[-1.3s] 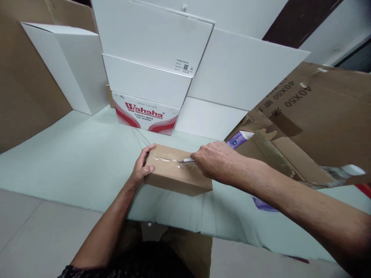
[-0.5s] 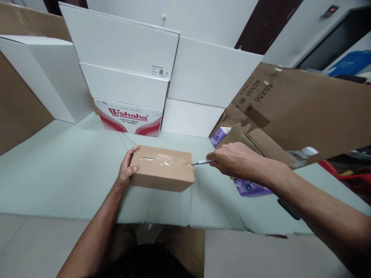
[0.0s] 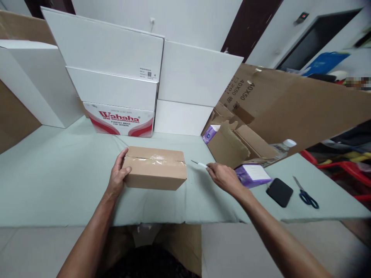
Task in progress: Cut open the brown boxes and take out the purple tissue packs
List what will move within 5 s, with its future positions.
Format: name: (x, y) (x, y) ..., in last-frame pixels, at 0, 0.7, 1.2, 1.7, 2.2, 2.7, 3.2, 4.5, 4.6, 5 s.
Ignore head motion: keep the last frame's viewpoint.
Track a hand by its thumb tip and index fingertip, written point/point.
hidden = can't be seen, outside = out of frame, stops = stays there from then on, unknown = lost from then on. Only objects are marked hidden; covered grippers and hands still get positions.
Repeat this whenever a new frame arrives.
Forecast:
brown cardboard box: (154, 168) (155, 169) (155, 168) (157, 168) (162, 167) stops
white utility knife: (203, 165) (204, 174) (205, 174) (210, 175) (215, 182) stops
left hand: (130, 166)/(127, 149) (127, 169)/(123, 161) (128, 169)/(124, 162) (130, 169)/(127, 161) (137, 170)/(135, 163) (137, 170)/(135, 162) (137, 171)/(134, 162) (138, 168)/(137, 161) stops
right hand: (208, 167)/(207, 170) (211, 173)/(207, 172) (208, 178)/(206, 177) (210, 177)/(212, 175) (181, 178)/(184, 167) (182, 175)/(189, 165) (180, 175)/(188, 166) (182, 173)/(185, 168) stops

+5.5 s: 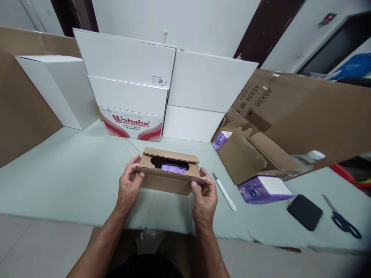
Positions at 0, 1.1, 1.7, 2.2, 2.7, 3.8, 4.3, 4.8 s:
purple tissue pack: (264, 190) (263, 185) (254, 175) stops
open brown cardboard box: (254, 156) (253, 154) (246, 146) stops
left hand: (143, 171)/(142, 169) (143, 180)/(140, 180) (144, 180)/(140, 179) (132, 185)/(141, 176) (139, 178)/(143, 178) (138, 182)/(144, 178) (146, 171)/(156, 170) (151, 166)/(154, 165)
right hand: (193, 181)/(197, 179) (246, 191)/(261, 189) (238, 189)/(241, 185) (202, 187)/(196, 182) (182, 185)/(179, 180) (176, 168)/(177, 152) (176, 171)/(177, 158) (191, 163)/(188, 165)

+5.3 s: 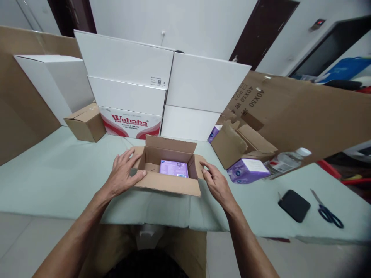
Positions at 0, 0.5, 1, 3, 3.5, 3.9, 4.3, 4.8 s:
brown cardboard box: (169, 168) (167, 169) (165, 170) (173, 182) stops
purple tissue pack: (174, 168) (174, 168) (174, 168) (168, 167) (171, 158) (171, 149) (178, 158) (182, 164)
left hand: (144, 170)/(142, 155) (145, 171)/(145, 162) (150, 174)/(157, 178) (165, 155)/(165, 159) (164, 146)/(168, 150) (162, 137)/(169, 139) (162, 131)/(172, 148) (163, 165)/(157, 141)
right hand: (203, 169)/(198, 163) (200, 167)/(194, 168) (190, 170)/(189, 174) (180, 159)/(178, 157) (191, 143)/(183, 142) (190, 162)/(193, 130) (188, 168)/(197, 132) (200, 156)/(189, 155)

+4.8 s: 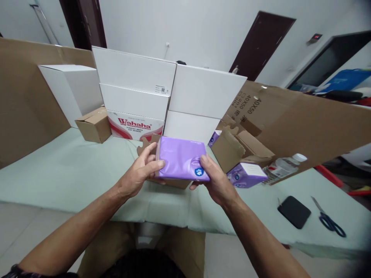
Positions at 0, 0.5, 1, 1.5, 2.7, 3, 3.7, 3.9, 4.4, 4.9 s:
brown cardboard box: (172, 181) (172, 181) (179, 177) (183, 180) (183, 180) (183, 180) (187, 167) (187, 165) (285, 192) (264, 182)
purple tissue pack: (182, 159) (170, 156) (171, 153) (182, 158) (181, 158) (180, 161) (161, 158) (157, 158) (162, 164) (170, 175)
purple tissue pack: (248, 175) (248, 175) (248, 175) (248, 175) (239, 162) (229, 155) stops
open brown cardboard box: (239, 149) (239, 149) (239, 149) (239, 149) (232, 140) stops
left hand: (166, 161)/(160, 142) (154, 156)/(157, 142) (155, 155)/(156, 137) (165, 157)/(167, 143) (164, 159)/(166, 146) (164, 161)/(165, 147) (144, 161)/(148, 147) (137, 163)/(142, 146) (147, 167)/(151, 152) (157, 176)/(157, 163)
right hand: (198, 155)/(189, 155) (207, 162)/(203, 155) (195, 171)/(189, 172) (193, 189)/(201, 159) (224, 167)/(233, 163) (229, 164)/(236, 160) (195, 181)/(190, 174) (201, 174)/(197, 176) (297, 223)/(297, 229) (263, 197)/(263, 198)

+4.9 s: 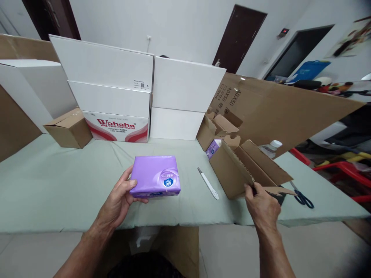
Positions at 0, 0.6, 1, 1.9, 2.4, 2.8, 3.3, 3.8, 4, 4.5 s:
purple tissue pack: (155, 176) (164, 178) (164, 177) (239, 221) (257, 210) (263, 209) (256, 199) (248, 187) (248, 185) (239, 171)
left hand: (139, 179)/(141, 164) (149, 182)/(146, 165) (149, 177)/(148, 166) (172, 213)/(173, 191) (167, 213)/(167, 202) (167, 213)/(167, 203) (171, 216)/(170, 206) (167, 223)/(169, 212) (167, 222)/(168, 212) (164, 218)/(167, 208)
right hand: (246, 184)/(246, 185) (179, 200)/(186, 174) (174, 187)/(181, 171) (250, 227)/(251, 213) (272, 220)/(257, 198) (270, 219)/(295, 211) (247, 207)/(265, 202) (236, 196)/(253, 193) (230, 194)/(247, 191) (223, 189)/(236, 182)

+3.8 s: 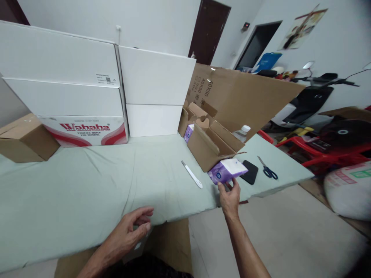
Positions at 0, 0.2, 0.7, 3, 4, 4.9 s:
purple tissue pack: (227, 171) (226, 169) (212, 154) stops
taped brown cardboard box: (28, 140) (28, 140) (28, 140) (72, 176) (111, 164) (118, 161)
left hand: (152, 223)/(155, 210) (151, 222)/(154, 211) (148, 219)/(152, 207) (54, 205)/(37, 175) (80, 173)/(83, 161) (84, 177)/(91, 167)
right hand: (217, 181)/(231, 175) (212, 180)/(226, 174) (206, 177)/(217, 168) (200, 175)/(205, 169) (206, 171)/(212, 167) (203, 168)/(215, 161)

